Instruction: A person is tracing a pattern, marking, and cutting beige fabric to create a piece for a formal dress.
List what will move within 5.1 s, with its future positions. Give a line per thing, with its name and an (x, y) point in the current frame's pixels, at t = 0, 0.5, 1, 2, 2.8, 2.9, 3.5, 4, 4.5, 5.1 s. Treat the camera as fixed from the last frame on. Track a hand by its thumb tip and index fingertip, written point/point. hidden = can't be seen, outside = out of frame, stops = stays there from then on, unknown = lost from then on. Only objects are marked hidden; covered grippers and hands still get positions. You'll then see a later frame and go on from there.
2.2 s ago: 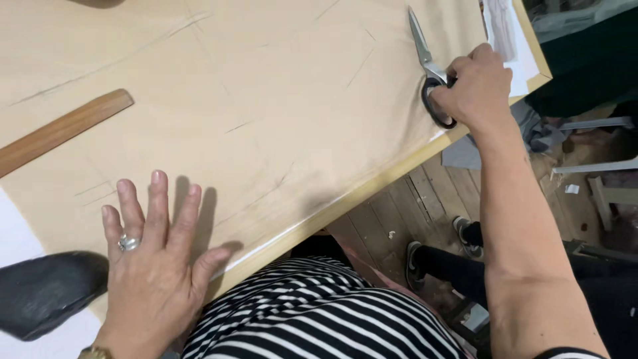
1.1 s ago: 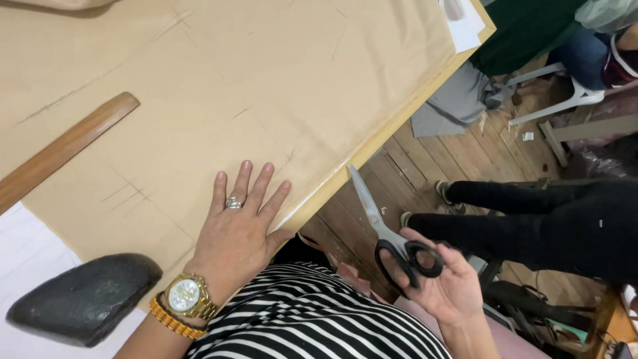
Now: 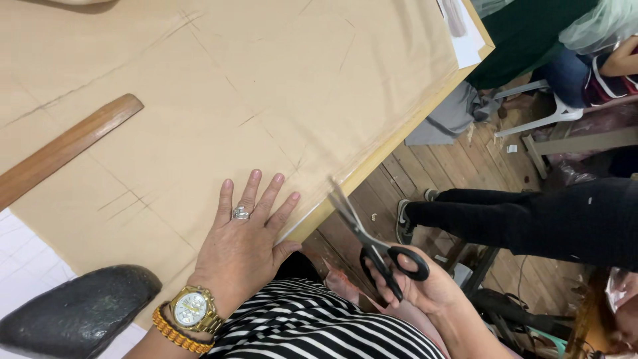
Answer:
black-handled scissors: (369, 242) (357, 230) (351, 226) (368, 213) (367, 208) (366, 209) (333, 201) (324, 204) (321, 185) (321, 168)
left hand: (301, 246)/(298, 194) (303, 246)/(299, 194) (302, 245)/(298, 193) (303, 245)/(298, 192) (303, 244)/(298, 192) (302, 245)/(298, 192) (300, 242)/(288, 185) (292, 235)/(286, 186) stops
right hand: (401, 259)/(367, 263) (379, 255)/(360, 252) (365, 256)/(350, 251) (382, 247)/(377, 240) (378, 245)/(383, 235) (377, 248)/(380, 238) (343, 219)/(326, 230) (320, 223)/(311, 233) (318, 200)/(306, 213) (314, 179)/(304, 193)

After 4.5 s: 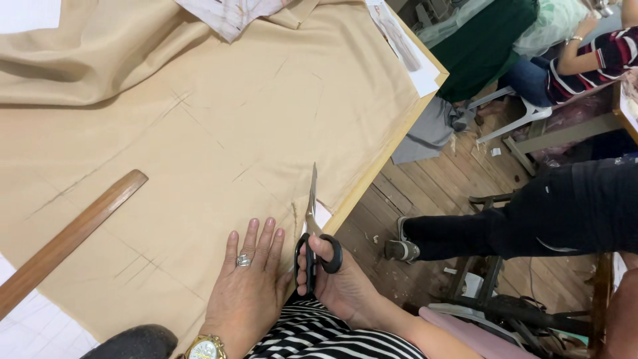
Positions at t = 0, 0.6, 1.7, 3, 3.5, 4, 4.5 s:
black-handled scissors: (311, 225) (309, 210) (311, 181) (319, 150) (323, 135) (326, 122) (323, 110)
right hand: (311, 239)/(302, 252) (304, 220)/(298, 234) (310, 185)/(300, 201) (317, 154)/(311, 168) (323, 135)/(318, 152) (324, 120)/(321, 138) (325, 104)/(317, 122)

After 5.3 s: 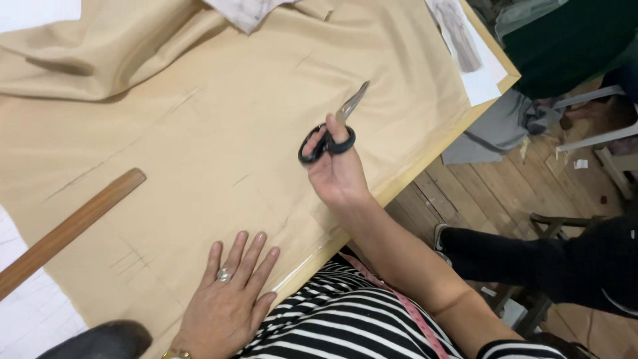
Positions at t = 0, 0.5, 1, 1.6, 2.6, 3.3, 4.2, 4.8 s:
black-handled scissors: (338, 120) (392, 109) (413, 97) (408, 81) (386, 89) (377, 79) (404, 78) (404, 78)
left hand: (276, 295)/(277, 248) (334, 170)/(311, 128) (385, 117)/(359, 83) (381, 115)/(358, 77) (375, 117)/(357, 75) (367, 115)/(360, 71) (380, 116)/(357, 75) (379, 115)/(356, 76)
right hand: (329, 114)/(328, 127) (406, 114)/(392, 139) (425, 105)/(422, 120) (435, 90)/(428, 108) (397, 94)/(379, 113) (375, 85)/(365, 97) (429, 86)/(418, 109) (437, 80)/(425, 106)

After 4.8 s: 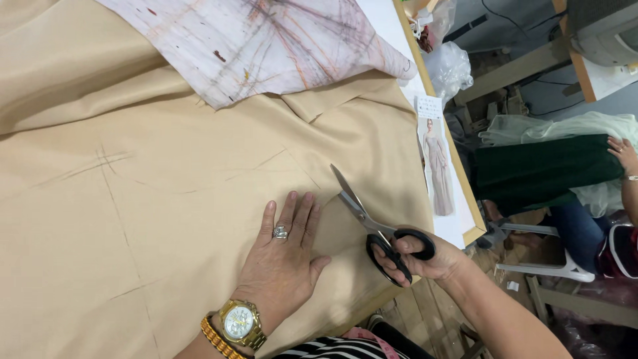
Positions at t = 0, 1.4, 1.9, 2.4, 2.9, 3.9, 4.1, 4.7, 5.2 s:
black-handled scissors: (369, 223) (353, 192) (342, 180) (344, 183) (358, 176) (338, 106) (337, 107) (335, 103) (328, 104)
left hand: (330, 258)/(318, 206) (330, 258)/(317, 206) (330, 259)/(316, 205) (337, 252)/(319, 205) (337, 225)/(319, 179) stops
right hand: (401, 246)/(382, 258) (367, 226)/(374, 221) (354, 209)/(362, 207) (352, 215)/(363, 212) (379, 202)/(378, 198) (379, 129)/(350, 113) (378, 131)/(355, 112) (380, 99)/(364, 104) (374, 107)/(363, 102)

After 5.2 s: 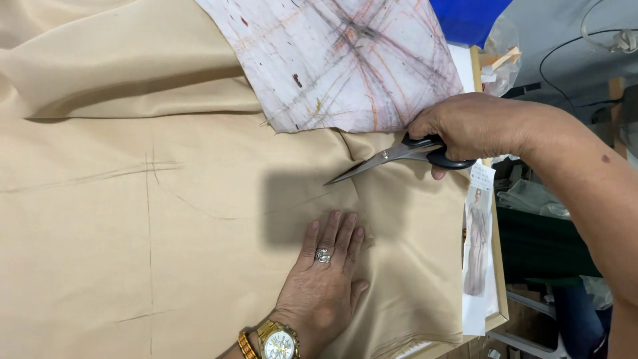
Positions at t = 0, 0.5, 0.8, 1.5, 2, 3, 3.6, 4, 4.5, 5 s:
black-handled scissors: (395, 154) (385, 160) (378, 164) (363, 175) (349, 180) (329, 189) (312, 202) (299, 209) (284, 211) (282, 220)
left hand: (366, 283)/(361, 229) (366, 284)/(361, 229) (365, 283)/(360, 229) (362, 285)/(358, 228) (361, 286)/(357, 228) (362, 285)/(356, 228) (364, 284)/(355, 226) (365, 282)/(353, 230) (365, 283)/(359, 229) outside
right hand: (445, 171)/(434, 162) (430, 192)/(428, 166) (423, 202)/(424, 171) (406, 216)/(410, 183) (391, 220)/(392, 184) (368, 234)/(371, 199) (345, 245)/(344, 223) (333, 256)/(328, 237) (315, 270)/(307, 244) (312, 277)/(330, 248)

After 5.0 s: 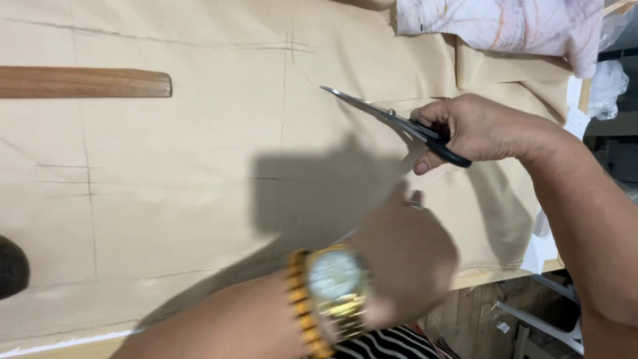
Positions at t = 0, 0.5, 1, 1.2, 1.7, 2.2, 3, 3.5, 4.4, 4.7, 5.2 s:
black-handled scissors: (397, 120) (393, 126) (376, 125) (370, 125) (354, 116) (326, 111) (295, 86) (299, 104) (331, 159) (330, 161) (367, 110)
left hand: (416, 278)/(411, 269) (327, 164)/(315, 97) (322, 164)/(312, 97) (322, 164)/(311, 97) (318, 157)/(307, 88) (298, 142)/(295, 74) (278, 151)/(271, 55) (267, 133)/(281, 65) outside outside (311, 48)/outside
right hand: (417, 176)/(442, 149) (407, 180)/(429, 162) (388, 180)/(406, 164) (374, 178)/(392, 166) (355, 167)/(371, 162) (330, 135)/(330, 160) (313, 92)/(283, 133) (312, 118)/(290, 147) (331, 190)/(350, 173) (329, 199)/(350, 180) (362, 149)/(372, 166)

